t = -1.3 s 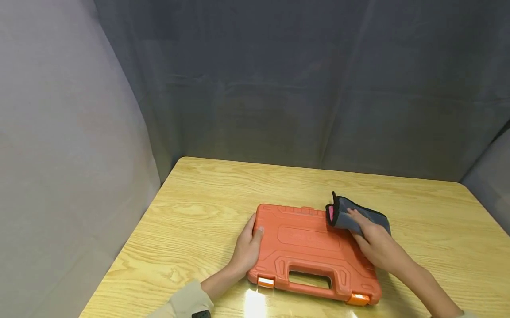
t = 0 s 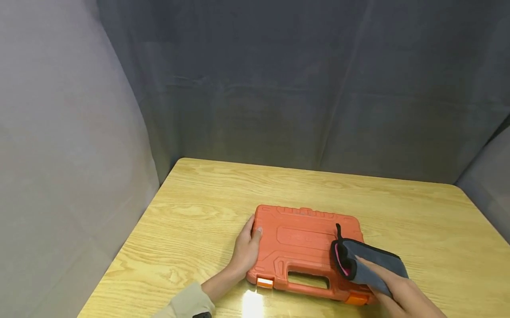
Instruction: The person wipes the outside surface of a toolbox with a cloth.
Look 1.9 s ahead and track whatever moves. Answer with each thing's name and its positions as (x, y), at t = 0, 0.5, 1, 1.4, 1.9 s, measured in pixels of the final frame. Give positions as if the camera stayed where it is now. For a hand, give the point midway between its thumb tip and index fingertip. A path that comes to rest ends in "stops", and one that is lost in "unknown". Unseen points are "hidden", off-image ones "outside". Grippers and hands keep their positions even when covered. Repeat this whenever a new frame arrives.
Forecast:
dark gray cloth with pink lining: (368, 264) (306, 263) (280, 281) (288, 280) (309, 278)
right hand: (361, 268) (300, 270) (267, 312) (276, 308) (299, 304)

